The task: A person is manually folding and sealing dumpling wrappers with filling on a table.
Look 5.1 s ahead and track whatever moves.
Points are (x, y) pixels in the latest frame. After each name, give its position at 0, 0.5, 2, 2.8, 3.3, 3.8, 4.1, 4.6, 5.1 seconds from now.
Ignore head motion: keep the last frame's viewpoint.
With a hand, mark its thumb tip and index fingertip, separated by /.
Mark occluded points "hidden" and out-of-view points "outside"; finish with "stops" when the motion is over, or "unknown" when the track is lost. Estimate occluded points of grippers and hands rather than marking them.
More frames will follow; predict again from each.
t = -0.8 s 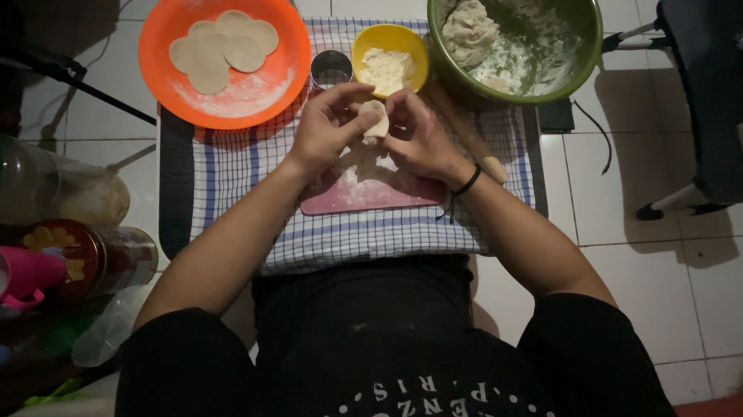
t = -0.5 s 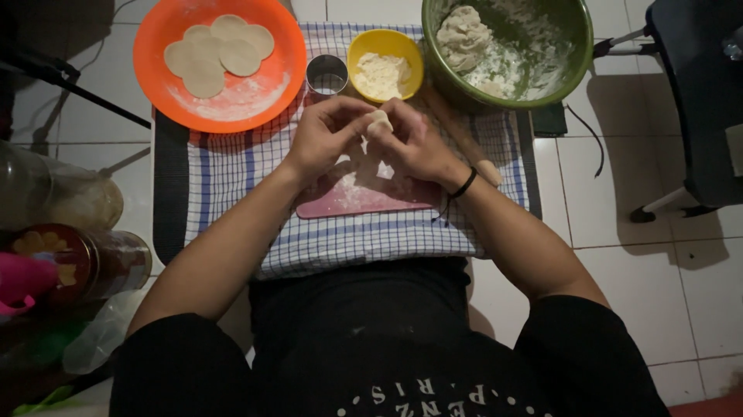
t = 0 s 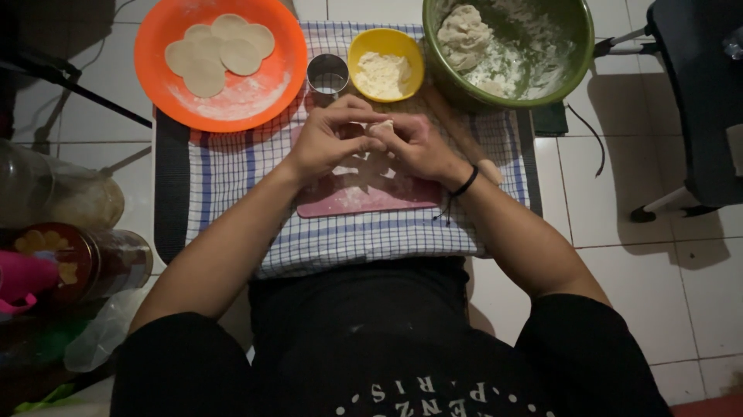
left hand: (384, 144)/(384, 110) (381, 149)/(387, 114) (339, 83)/(371, 107) (339, 79)/(370, 101) (337, 77)/(370, 100) (338, 84)/(372, 110) stops
right hand: (371, 128)/(375, 141) (373, 129)/(389, 154) (394, 105)/(396, 143) (380, 126)/(364, 112) (383, 128)/(393, 159) (383, 125)/(408, 157) (378, 136)/(360, 136) (381, 129)/(375, 144) (385, 129)/(401, 160)

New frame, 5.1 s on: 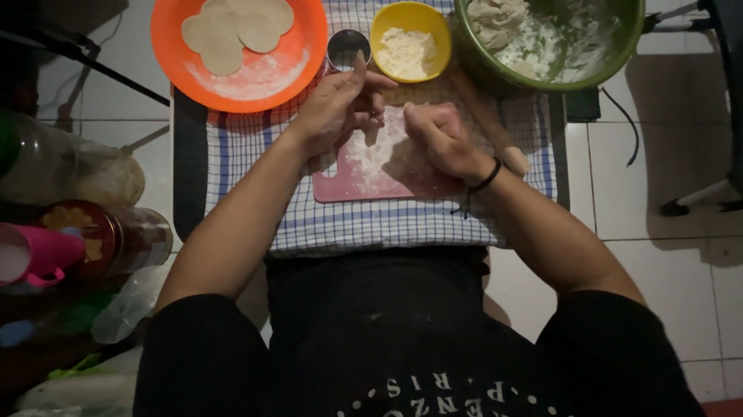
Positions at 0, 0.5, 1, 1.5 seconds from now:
right hand: (408, 109)/(424, 143) (399, 109)/(387, 114) (391, 118)/(381, 103) (396, 115)/(384, 116)

